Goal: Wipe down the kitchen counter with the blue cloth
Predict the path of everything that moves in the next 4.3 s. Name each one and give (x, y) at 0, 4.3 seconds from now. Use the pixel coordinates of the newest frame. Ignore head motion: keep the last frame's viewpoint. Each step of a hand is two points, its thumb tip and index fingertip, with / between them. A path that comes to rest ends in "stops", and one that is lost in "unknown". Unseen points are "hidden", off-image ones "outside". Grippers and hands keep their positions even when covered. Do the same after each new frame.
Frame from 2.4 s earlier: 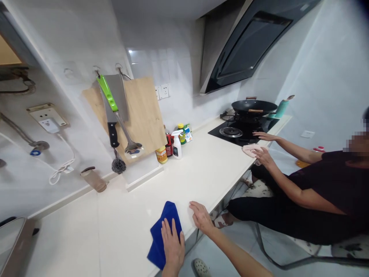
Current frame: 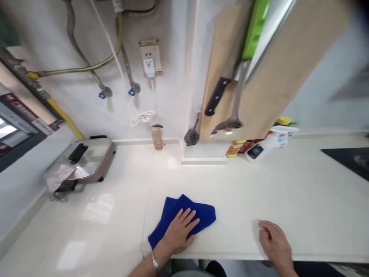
blue cloth: (181, 220) (160, 195)
left hand: (192, 237)/(201, 221) (169, 199)/(172, 188)
right hand: (264, 233)/(261, 227) (243, 220)/(255, 214)

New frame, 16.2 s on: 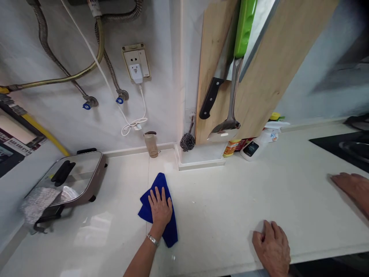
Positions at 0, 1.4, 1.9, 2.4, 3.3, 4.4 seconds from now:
blue cloth: (159, 208) (168, 167) (167, 171) (170, 190) (212, 206) (234, 176)
left hand: (167, 199)/(163, 188) (175, 160)/(173, 154) (173, 166)/(172, 159) (177, 186)/(177, 177) (223, 220)/(231, 207) (246, 174)/(244, 164)

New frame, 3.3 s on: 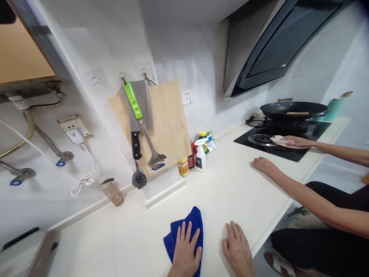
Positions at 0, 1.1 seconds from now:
blue cloth: (184, 239) (198, 195)
left hand: (198, 249)/(199, 230) (205, 188)/(201, 180)
right hand: (227, 239)/(227, 225) (228, 224)/(227, 209)

